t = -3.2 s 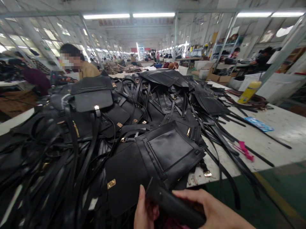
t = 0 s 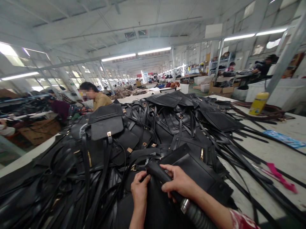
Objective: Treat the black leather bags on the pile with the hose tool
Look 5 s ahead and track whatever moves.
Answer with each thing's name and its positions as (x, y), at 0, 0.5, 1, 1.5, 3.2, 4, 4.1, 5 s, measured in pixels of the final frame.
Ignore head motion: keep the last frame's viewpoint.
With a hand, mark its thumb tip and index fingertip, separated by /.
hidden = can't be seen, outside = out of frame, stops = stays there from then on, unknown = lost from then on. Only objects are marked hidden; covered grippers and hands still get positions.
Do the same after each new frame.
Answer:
black hose tool with nozzle: (165, 179) (178, 177) (179, 176) (180, 174) (200, 150) (263, 197) (244, 208) (206, 189)
black leather backpack with gold clasp: (167, 188) (172, 187) (174, 188) (173, 190) (181, 176) (164, 174) (161, 173) (150, 171)
left hand: (150, 175)/(148, 173) (152, 184)/(158, 177) (154, 186)/(156, 182) (155, 186)/(156, 182) (166, 167)/(160, 157) unknown
right hand: (165, 191)/(160, 167) (177, 187)/(171, 162) unknown

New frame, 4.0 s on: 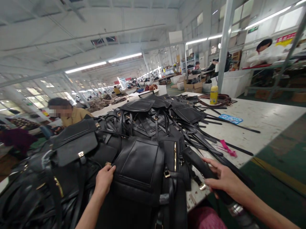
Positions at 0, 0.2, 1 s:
black hose tool with nozzle: (205, 170) (192, 184) (164, 180)
black leather backpack with gold clasp: (141, 178) (137, 179) (119, 181)
right hand: (206, 181)/(201, 158) (203, 207)/(188, 174) (169, 202)/(161, 170)

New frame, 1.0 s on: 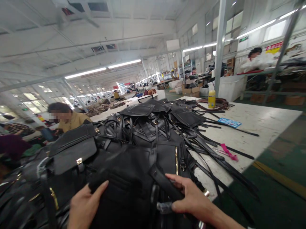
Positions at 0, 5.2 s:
black leather backpack with gold clasp: (122, 190) (95, 136)
left hand: (108, 183)/(105, 181) (81, 126)/(81, 128)

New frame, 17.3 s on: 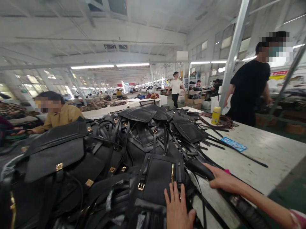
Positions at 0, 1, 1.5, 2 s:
black hose tool with nozzle: (205, 172) (169, 165) (167, 155) (162, 161)
left hand: (193, 211)/(183, 185) (186, 205)/(186, 195) (187, 204)/(186, 195) (189, 219)/(185, 196)
right hand: (215, 186)/(199, 166) (166, 170)/(164, 168) (162, 161)/(162, 160) (155, 165)/(156, 165)

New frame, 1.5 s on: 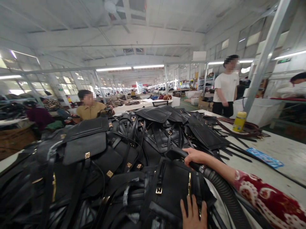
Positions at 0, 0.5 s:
black hose tool with nozzle: (185, 158) (179, 163)
left hand: (207, 215)/(205, 204) outside/(205, 205)
right hand: (181, 163)/(180, 162) (172, 166)/(173, 167)

